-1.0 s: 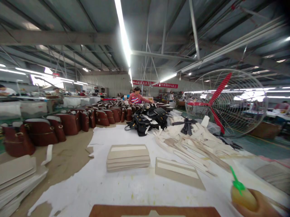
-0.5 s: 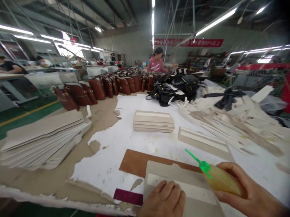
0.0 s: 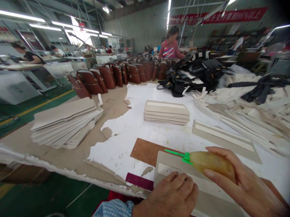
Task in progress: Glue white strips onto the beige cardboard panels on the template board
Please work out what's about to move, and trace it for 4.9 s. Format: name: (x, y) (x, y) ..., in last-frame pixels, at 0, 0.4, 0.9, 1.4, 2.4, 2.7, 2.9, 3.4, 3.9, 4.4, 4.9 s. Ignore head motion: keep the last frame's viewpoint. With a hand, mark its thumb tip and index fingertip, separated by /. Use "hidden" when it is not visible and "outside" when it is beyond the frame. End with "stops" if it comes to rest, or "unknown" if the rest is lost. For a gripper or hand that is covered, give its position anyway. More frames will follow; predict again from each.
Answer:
amber glue bottle with green nozzle: (210, 165) (193, 158) (189, 155) (183, 147) (179, 143) (178, 142) (179, 142) (178, 142) (178, 142) (187, 143) (191, 143)
right hand: (205, 166)/(207, 152) (188, 155)/(190, 153) (184, 151)/(188, 152) (178, 143)/(187, 147) (175, 139)/(180, 139) (175, 137)/(179, 138) (177, 137)/(181, 138) (177, 136)/(180, 138) (177, 136)/(180, 137) (186, 138)/(189, 139) (190, 138)/(194, 141)

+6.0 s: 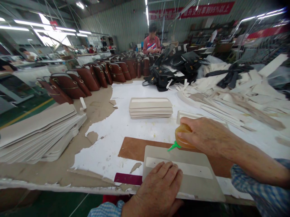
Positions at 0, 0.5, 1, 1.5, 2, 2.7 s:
amber glue bottle with green nozzle: (184, 136) (191, 136) (192, 136) (197, 137) (209, 139) (239, 146)
right hand: (182, 131)/(188, 132) (188, 132)/(193, 133) (189, 132)/(195, 134) (195, 132)/(201, 136) (205, 134)/(211, 137) (234, 137)/(237, 142)

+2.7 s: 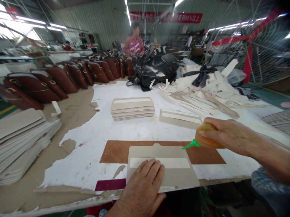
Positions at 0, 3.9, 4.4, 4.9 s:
amber glue bottle with green nozzle: (207, 136) (255, 139) stops
white strip: hidden hidden (198, 112) (167, 142)
right hand: (203, 129)/(205, 133) (191, 108)/(194, 106) (194, 105)/(198, 104) (188, 141)/(184, 141)

